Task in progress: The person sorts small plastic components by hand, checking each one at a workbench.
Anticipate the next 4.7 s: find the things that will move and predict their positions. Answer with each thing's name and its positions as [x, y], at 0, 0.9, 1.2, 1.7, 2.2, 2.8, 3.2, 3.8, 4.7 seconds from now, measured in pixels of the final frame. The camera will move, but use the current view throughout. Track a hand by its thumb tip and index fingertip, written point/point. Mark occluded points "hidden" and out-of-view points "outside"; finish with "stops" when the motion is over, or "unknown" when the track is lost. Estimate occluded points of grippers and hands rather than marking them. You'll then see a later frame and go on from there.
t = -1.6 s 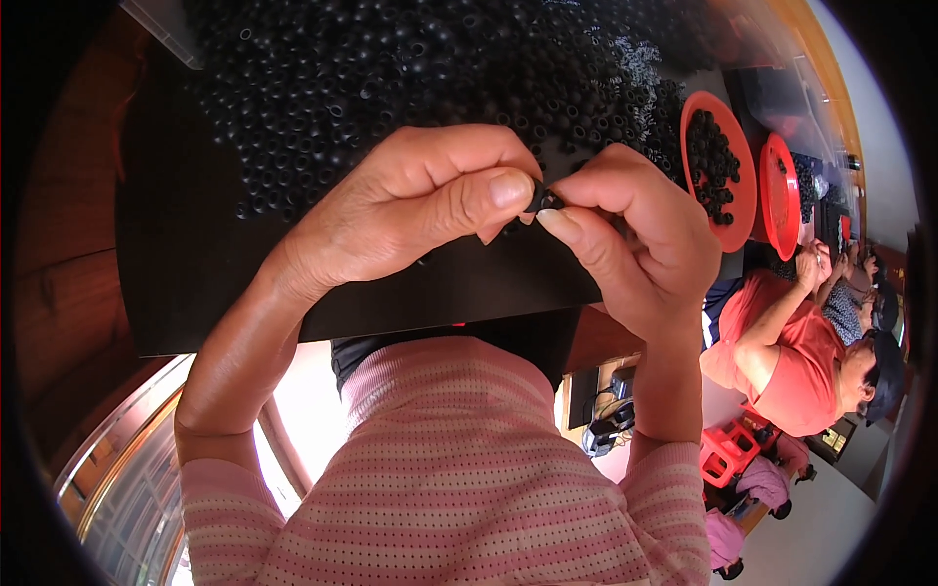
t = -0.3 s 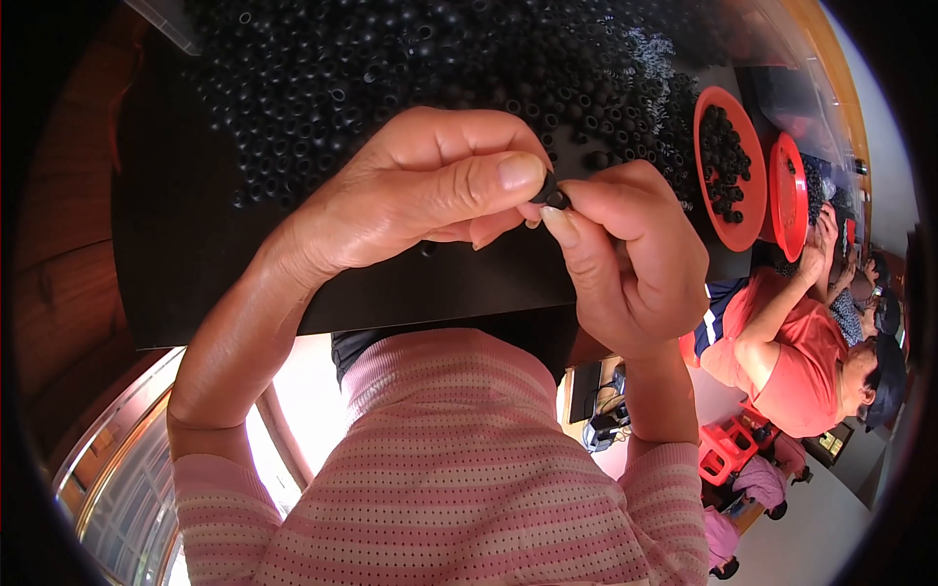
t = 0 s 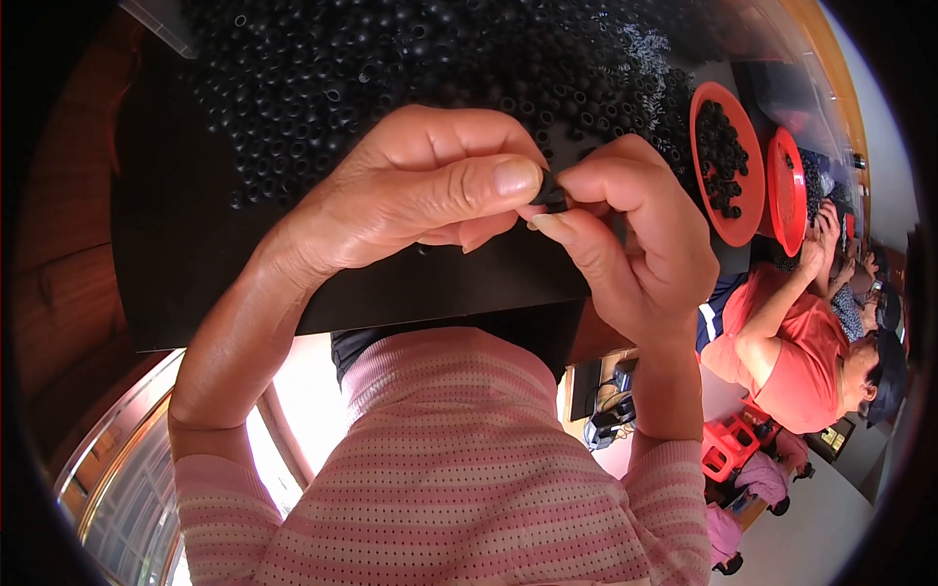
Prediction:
black plastic cord lock: [550, 190] [551, 202] [548, 191] [552, 174] [549, 196] [549, 195] [542, 220] [542, 197] [727, 155]
left hand: [542, 163]/[539, 196] [556, 179]/[543, 200] [541, 170]/[535, 208] [530, 141]/[539, 170] [542, 166]/[534, 189] [544, 169]/[530, 215] [546, 175]/[505, 234] [540, 143]/[515, 221] [429, 43]/[466, 157]
right hand: [539, 210]/[566, 185] [552, 215]/[565, 200] [531, 214]/[536, 144] [551, 190]/[567, 162] [555, 207]/[569, 191] [548, 210]/[547, 148] [517, 240]/[539, 195] [509, 250]/[549, 193] [721, 162]/[729, 152]

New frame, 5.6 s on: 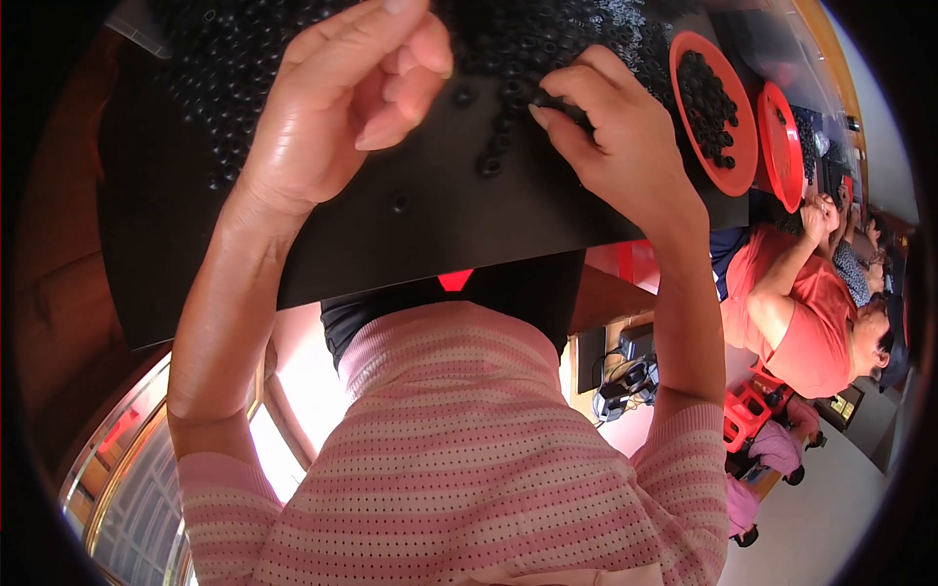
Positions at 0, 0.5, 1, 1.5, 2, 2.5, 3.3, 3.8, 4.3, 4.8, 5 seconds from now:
black plastic barrel shell: [545, 103] [484, 61] [473, 67] [483, 58] [431, 26] [416, 25] [421, 45] [429, 50] [429, 42] [441, 39] [444, 36]
left hand: outside/[427, 61] [458, 25]/[476, 101] [450, 19]/[494, 49] [453, 38]/[493, 48] outside/[451, 37] [385, 1]/[429, 52] [382, 21]/[441, 42] [397, 15]/[430, 61] [391, 15]/[447, 38] [405, 9]/[457, 39] [407, 8]/[451, 37]
right hand: [549, 113]/[559, 94] [492, 82]/[490, 41] [504, 72]/[492, 13] [538, 86]/[542, 41] [575, 90]/[571, 75] [591, 68]/[586, 50] [593, 27]/[572, 12] [604, 52]/[593, 41] [601, 12]/[596, 13] [602, 20]/[594, 15] [599, 23]/[596, 22]

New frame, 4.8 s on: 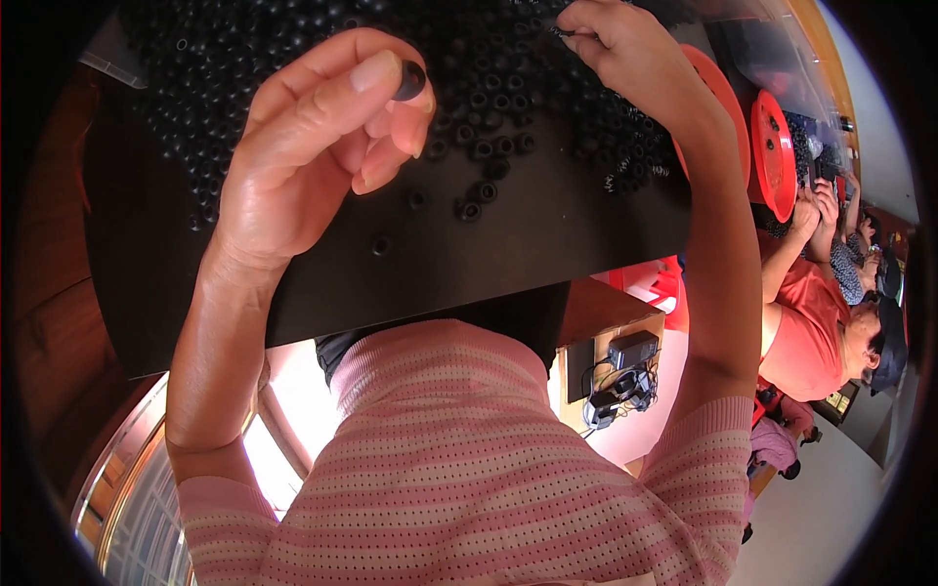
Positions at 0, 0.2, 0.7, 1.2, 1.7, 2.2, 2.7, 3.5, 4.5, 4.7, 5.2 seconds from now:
black plastic barrel shell: [407, 81] [411, 75] [414, 74] [436, 88] [430, 86] [419, 69] [379, 54] [430, 85] [460, 124] [465, 130] [462, 119]
small metal spring: [563, 32] [559, 36] [534, 40] [425, 46] hidden hidden hidden hidden hidden hidden hidden
black plastic plunger: hidden hidden hidden hidden hidden hidden [555, 107] [487, 94] [487, 113] [481, 113] [479, 117]
left hand: [365, 51]/[426, 76] [368, 49]/[422, 71] [371, 42]/[426, 79] [394, 61]/[452, 54] [390, 59]/[454, 51] [376, 44]/[435, 64] [337, 23]/[385, 86] [388, 46]/[444, 83] [426, 95]/[470, 103] [434, 99]/[477, 105] [430, 79]/[475, 111]
right hand: [588, 35]/[580, 30] [585, 39]/[582, 37] [560, 52]/[535, 36] [442, 58]/[429, 31] [454, 84]/[433, 68] [505, 85]/[470, 35] [573, 114]/[564, 99] [513, 110]/[496, 79] [512, 113]/[494, 78] [503, 120]/[492, 87] [483, 131]/[476, 100]

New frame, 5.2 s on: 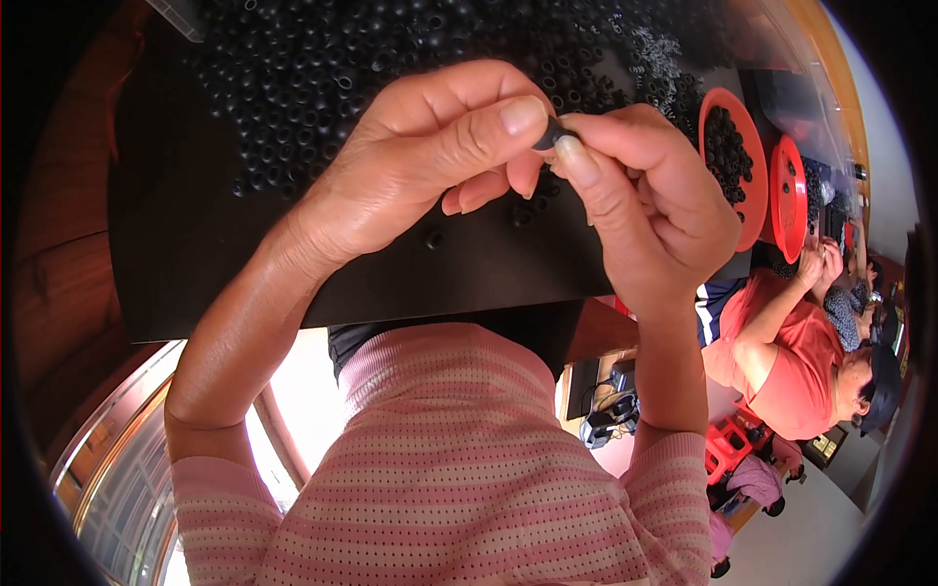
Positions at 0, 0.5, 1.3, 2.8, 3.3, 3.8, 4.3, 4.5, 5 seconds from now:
black plastic barrel shell: [548, 133] [553, 151] [557, 209] hidden hidden hidden hidden hidden hidden
black plastic plunger: [564, 135] [566, 162] hidden hidden hidden hidden hidden hidden hidden
black plastic barrel shell: hidden hidden hidden [580, 166] [563, 141] [544, 198] [546, 143] stops
left hand: [534, 93]/[552, 127] [548, 108]/[553, 143] [571, 154]/[534, 210] [468, 25]/[504, 106] [519, 83]/[531, 135] [510, 74]/[525, 113] [541, 110]/[551, 135] [538, 108]/[541, 134] [531, 110]/[564, 133]
right hand: [565, 148]/[567, 120] [541, 177]/[576, 154] [519, 215]/[558, 182] [590, 177]/[593, 158] [558, 163]/[577, 131] [531, 212]/[560, 182] [541, 167]/[560, 127] [545, 165]/[558, 124] [530, 167]/[550, 122]

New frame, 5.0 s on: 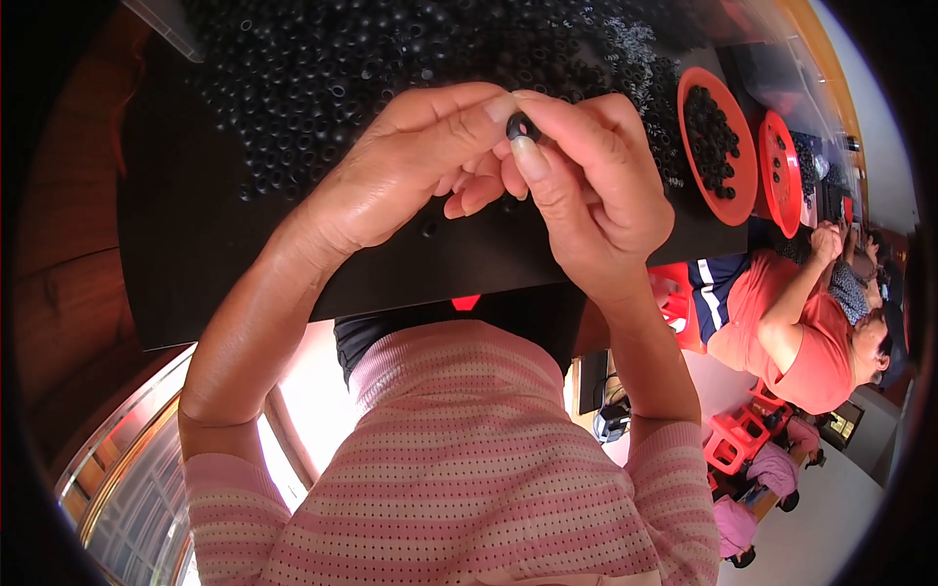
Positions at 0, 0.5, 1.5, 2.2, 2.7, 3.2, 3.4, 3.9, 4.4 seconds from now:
black plastic barrel shell: [522, 127] [513, 132] [489, 114] [482, 104] [478, 77] [466, 74] [476, 75] [494, 95] [497, 102]
small metal spring: hidden hidden hidden [571, 69] [487, 59] [493, 75] [495, 81] [499, 96] [502, 103]
left hand: [504, 98]/[540, 119] [492, 88]/[525, 117] [481, 69]/[487, 127] [458, 62]/[483, 122] [451, 35]/[494, 96] [427, 41]/[471, 83] [433, 41]/[477, 83] [468, 60]/[501, 109] [468, 64]/[503, 115]
right hand: [508, 150]/[520, 106] [518, 148]/[529, 101] [640, 68]/[635, 62] [593, 81]/[590, 73] [500, 78]/[496, 54] [485, 86]/[474, 54] [497, 90]/[491, 66] [605, 104]/[599, 93] [626, 158]/[624, 145]

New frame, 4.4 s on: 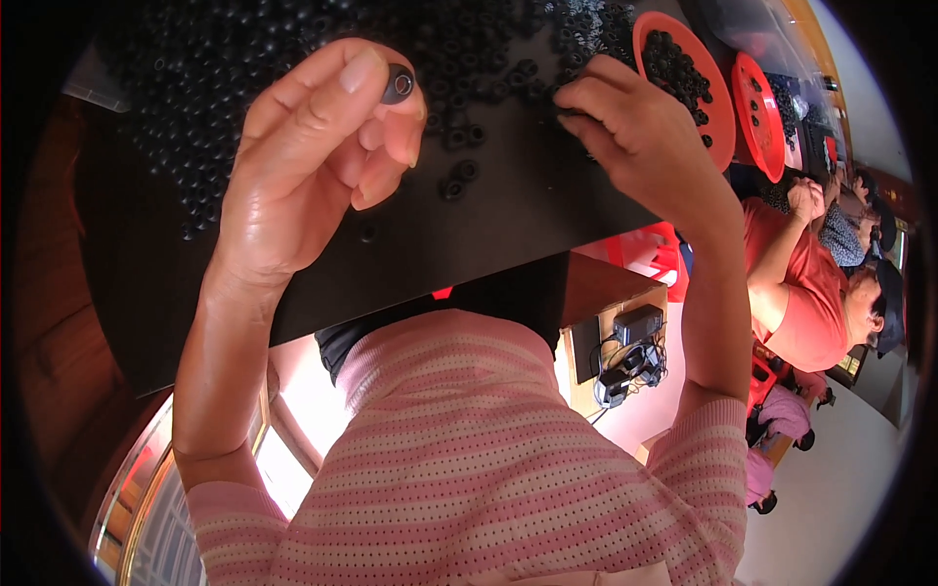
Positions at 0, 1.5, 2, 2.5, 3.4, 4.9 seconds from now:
black plastic barrel shell: [396, 84] [405, 71] [398, 75] [408, 77] [429, 140] hidden
black plastic plunger: [561, 110] [405, 52] [413, 66] [418, 74] hidden hidden
left hand: [352, 51]/[408, 96] [357, 49]/[416, 54] [357, 48]/[419, 60] [375, 50]/[422, 68] [407, 81]/[403, 169] [312, 30]/[359, 95]
right hand: [581, 116]/[575, 102] [425, 66]/[407, 38] [442, 76]/[424, 46] [432, 91]/[414, 57] [422, 168]/[426, 126] [548, 82]/[540, 63]

